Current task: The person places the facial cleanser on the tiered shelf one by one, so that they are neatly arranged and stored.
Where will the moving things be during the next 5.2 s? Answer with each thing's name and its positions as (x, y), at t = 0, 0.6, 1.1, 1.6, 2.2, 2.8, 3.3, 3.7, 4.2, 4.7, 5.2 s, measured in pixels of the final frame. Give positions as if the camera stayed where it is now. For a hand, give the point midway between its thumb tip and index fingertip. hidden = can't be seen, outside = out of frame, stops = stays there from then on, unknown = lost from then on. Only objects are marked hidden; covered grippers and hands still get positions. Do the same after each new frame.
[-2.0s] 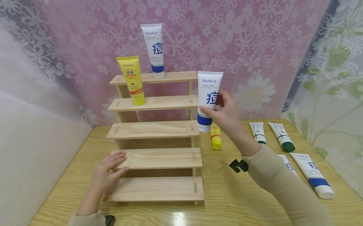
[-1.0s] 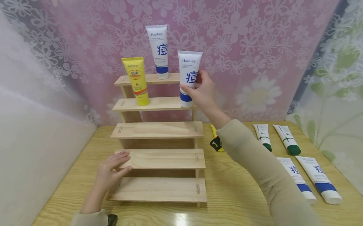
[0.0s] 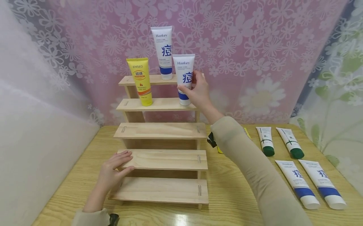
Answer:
right hand: (187, 79) (188, 79) (188, 81) (188, 82) (190, 84) (205, 100) (223, 115) (230, 124) (241, 136) (261, 147) (280, 157)

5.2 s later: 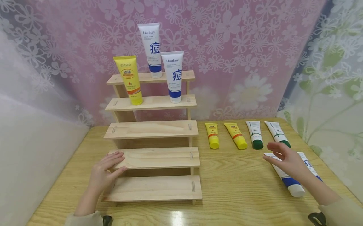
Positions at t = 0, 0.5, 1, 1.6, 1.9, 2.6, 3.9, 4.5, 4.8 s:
white and blue Hankey cleanser tube: (284, 175) (284, 175) (284, 175) (284, 173) (283, 173) (281, 172) (258, 156) (242, 147) (235, 144)
right hand: (268, 150) (281, 158) (287, 165) (287, 166) (286, 167) (286, 168) (263, 154) (246, 145) (238, 142)

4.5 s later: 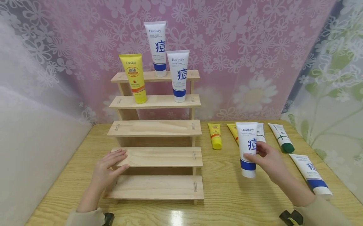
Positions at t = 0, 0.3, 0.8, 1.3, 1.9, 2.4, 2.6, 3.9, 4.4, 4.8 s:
white and blue Hankey cleanser tube: (247, 149) (240, 145) (226, 135) (203, 124) (175, 114) (153, 111) (146, 111) (134, 108) stops
right hand: (250, 147) (241, 143) (227, 136) (206, 125) (178, 115) (157, 113) (150, 112) (139, 109) (145, 111) (154, 116)

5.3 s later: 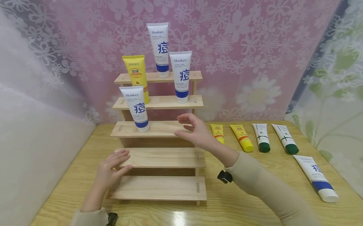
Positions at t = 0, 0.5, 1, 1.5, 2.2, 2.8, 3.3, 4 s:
right hand: (180, 125) (206, 131) (228, 137) (250, 144) (286, 151) (308, 159) (323, 164) unknown

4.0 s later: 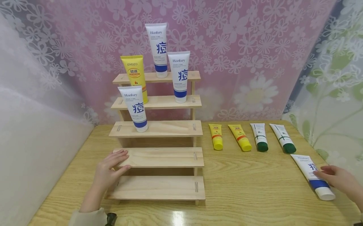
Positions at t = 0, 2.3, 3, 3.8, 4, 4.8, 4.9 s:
white and blue Hankey cleanser tube: hidden (273, 153) (245, 139) (218, 117) (208, 112) (185, 108) (183, 108)

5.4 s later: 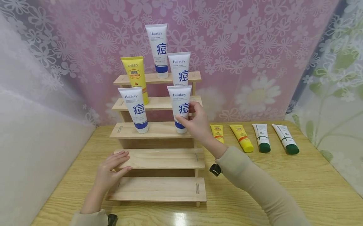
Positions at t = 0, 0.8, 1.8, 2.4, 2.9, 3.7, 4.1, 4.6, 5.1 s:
right hand: (184, 110) (186, 111) (210, 122) (219, 127) (223, 131) (224, 135) stops

